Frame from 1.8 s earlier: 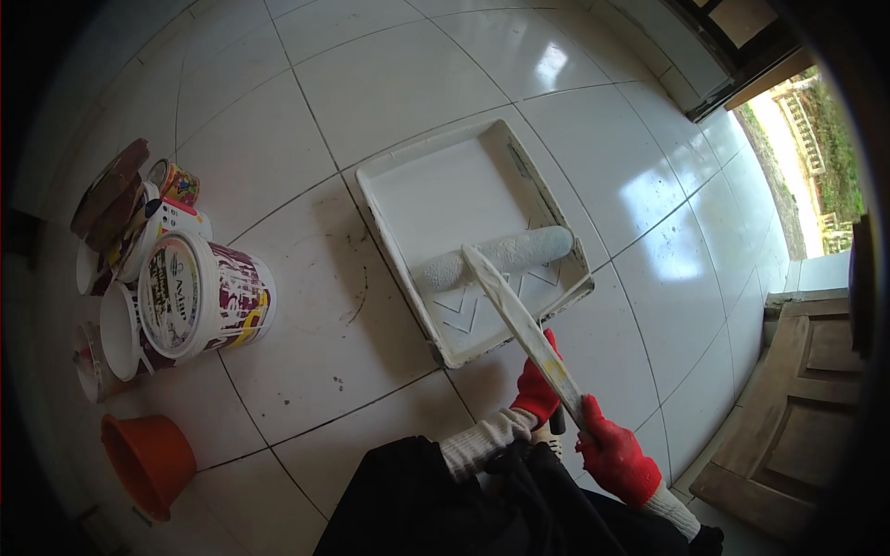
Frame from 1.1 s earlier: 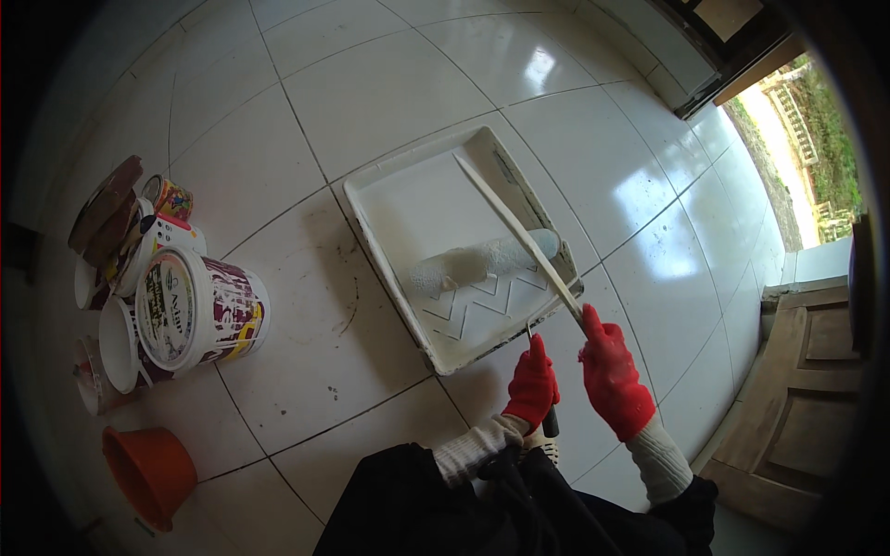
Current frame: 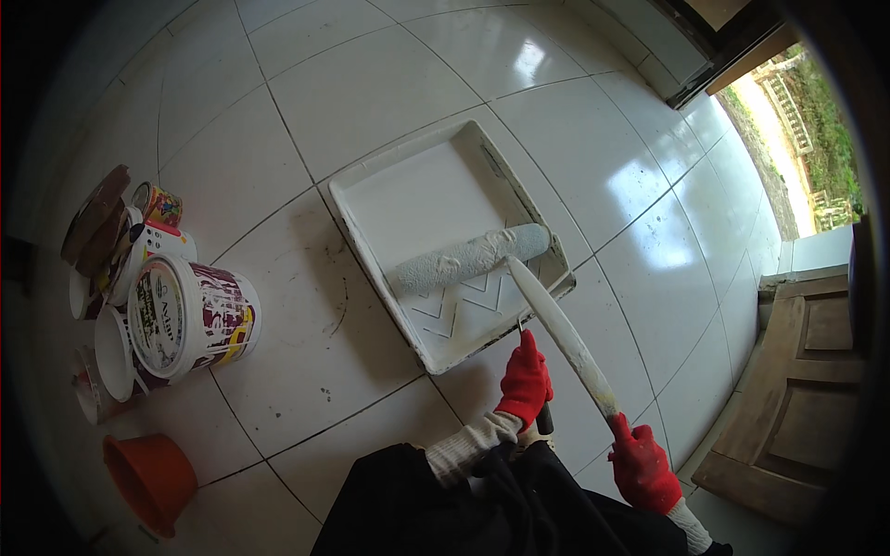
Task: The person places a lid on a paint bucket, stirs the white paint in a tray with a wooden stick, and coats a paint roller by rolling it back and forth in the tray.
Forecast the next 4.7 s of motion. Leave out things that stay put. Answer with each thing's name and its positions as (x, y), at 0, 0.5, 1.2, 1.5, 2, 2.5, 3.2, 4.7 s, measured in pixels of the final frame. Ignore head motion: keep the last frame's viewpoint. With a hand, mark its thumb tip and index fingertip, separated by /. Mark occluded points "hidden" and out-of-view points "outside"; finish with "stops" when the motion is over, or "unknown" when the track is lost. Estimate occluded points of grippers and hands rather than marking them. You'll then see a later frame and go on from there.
paint-coated wooden stick: (567, 338) (551, 297) (570, 278) (527, 222) (529, 201) (495, 218) (509, 227) (522, 211)
left hand: (525, 327)/(539, 358) (526, 329)/(543, 356) (530, 331)/(544, 356) (547, 349)/(548, 370) (555, 364)/(551, 364) stops
right hand: (621, 450)/(617, 412) (606, 384)/(583, 367) (627, 390)/(628, 338) (598, 333)/(597, 277) (592, 268)/(578, 221) (568, 285)/(555, 250) (585, 280)/(575, 247) (593, 274)/(583, 240)

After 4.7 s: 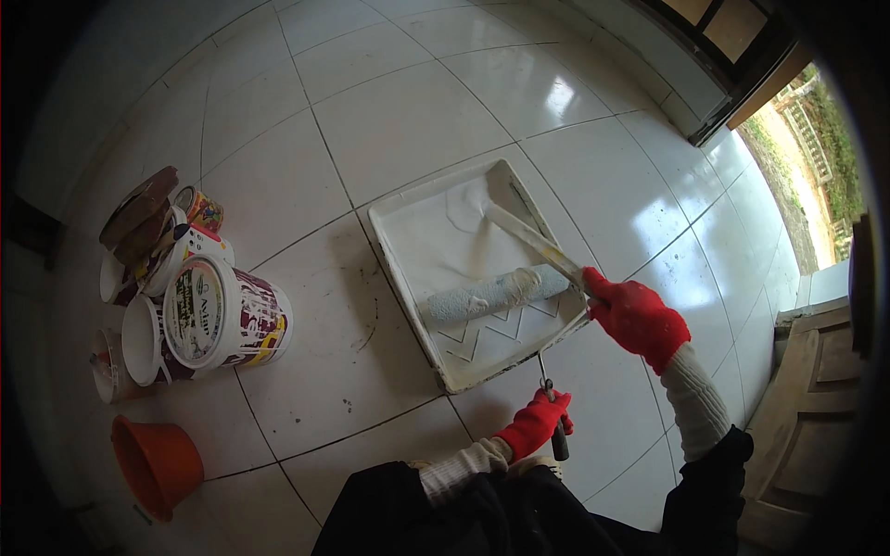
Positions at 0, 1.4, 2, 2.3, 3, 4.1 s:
paint-coated wooden stick: (540, 246) (529, 261) (541, 262) (551, 261) (559, 249) (515, 263)
right hand: (604, 307)/(596, 274) (595, 313)/(585, 277) (604, 318)/(594, 286) (616, 322)/(608, 287) (604, 305)/(600, 273) (584, 318)/(574, 279)

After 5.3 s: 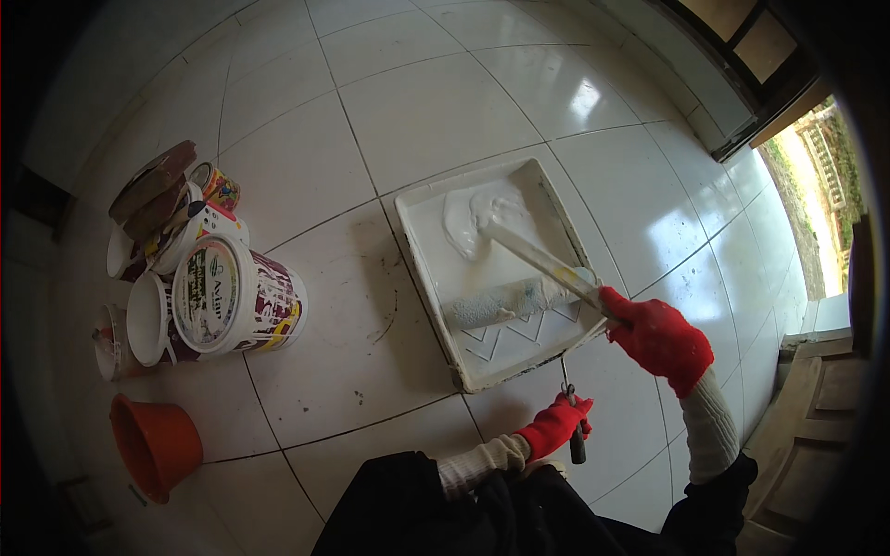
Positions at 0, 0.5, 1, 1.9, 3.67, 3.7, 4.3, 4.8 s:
paint-coated wooden stick: (547, 263) (515, 274) (510, 258) (501, 256) (539, 249) (531, 253) (535, 270) (574, 242)
right hand: (611, 327)/(602, 287) (590, 329)/(578, 291) (585, 320)/(572, 279) (579, 314)/(566, 274) (587, 315)/(586, 275) (579, 321)/(577, 280) (602, 342)/(598, 300) (604, 307)/(606, 273)

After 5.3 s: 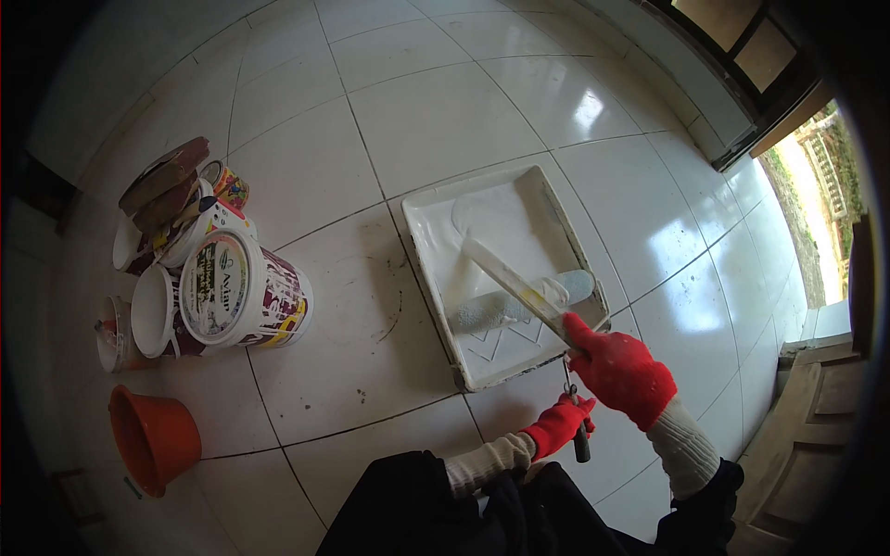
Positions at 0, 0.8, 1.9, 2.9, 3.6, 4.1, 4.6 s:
paint-coated wooden stick: (519, 288) (512, 285) (545, 271) (564, 273) (541, 287) (530, 291) (567, 258)
left hand: (589, 394)/(584, 402) (591, 393)/(584, 402) (593, 394)/(584, 402) (594, 411)/(585, 419) stops
right hand: (575, 354)/(571, 314) (570, 354)/(566, 313) (602, 337)/(595, 299) (615, 337)/(607, 301) (608, 354)/(601, 321) (595, 353)/(586, 315) (610, 330)/(605, 294)

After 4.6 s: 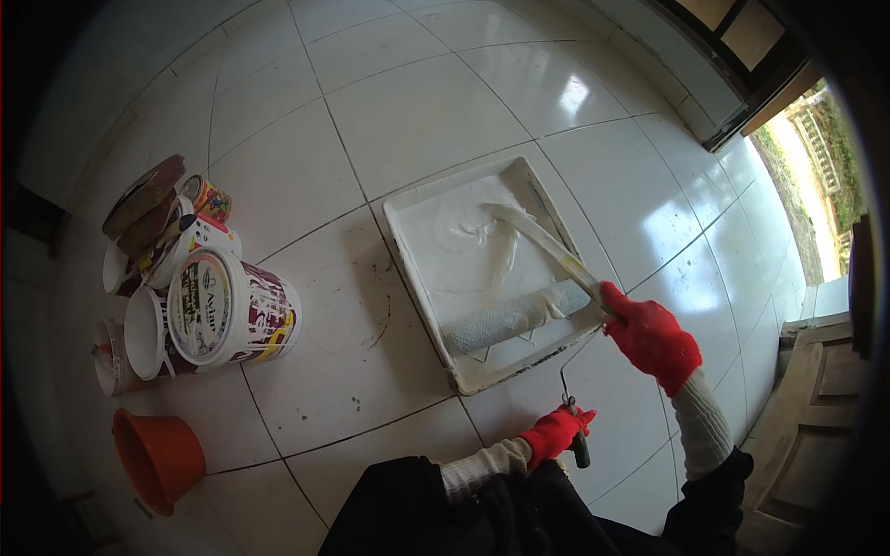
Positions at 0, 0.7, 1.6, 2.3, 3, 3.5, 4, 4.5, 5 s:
paint-coated wooden stick: (558, 252) (528, 281) (576, 248) (568, 253) (528, 279) (521, 259) (486, 276) (508, 285) (509, 270)
right hand: (605, 324)/(599, 287) (600, 346)/(591, 311) (615, 315)/(610, 279) (616, 320)/(610, 285) (596, 335)/(585, 299) (582, 321)/(571, 283) (558, 329)/(543, 294) (580, 340)/(566, 300) (584, 328)/(571, 290)

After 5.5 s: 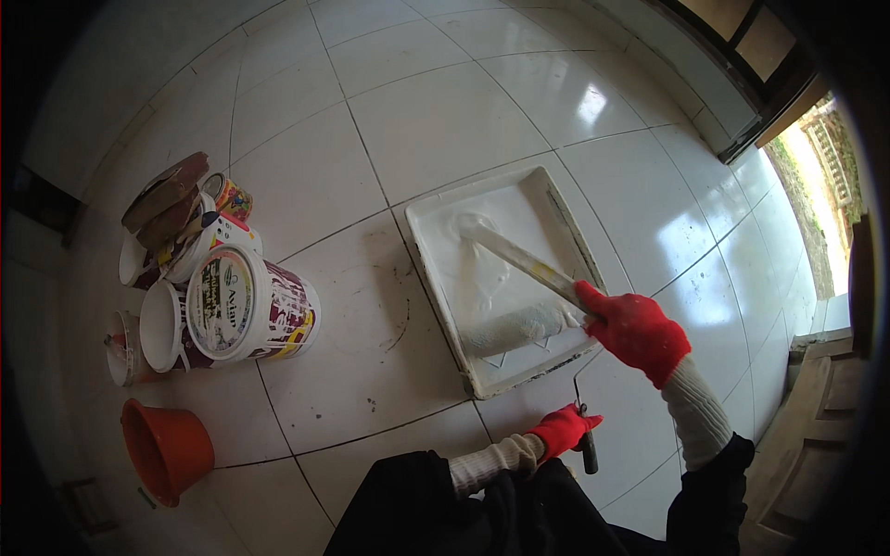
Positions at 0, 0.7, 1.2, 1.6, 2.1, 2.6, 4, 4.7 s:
paint-coated wooden stick: (528, 264) (539, 285) (577, 278) (572, 272) (580, 262) (550, 268) (510, 293) (547, 279)
right hand: (590, 327)/(579, 288) (609, 346)/(599, 308) (627, 347)/(621, 312) (624, 337)/(619, 302) (623, 334)/(619, 297) (596, 336)/(592, 299) (584, 351)/(571, 312) (607, 337)/(599, 301)

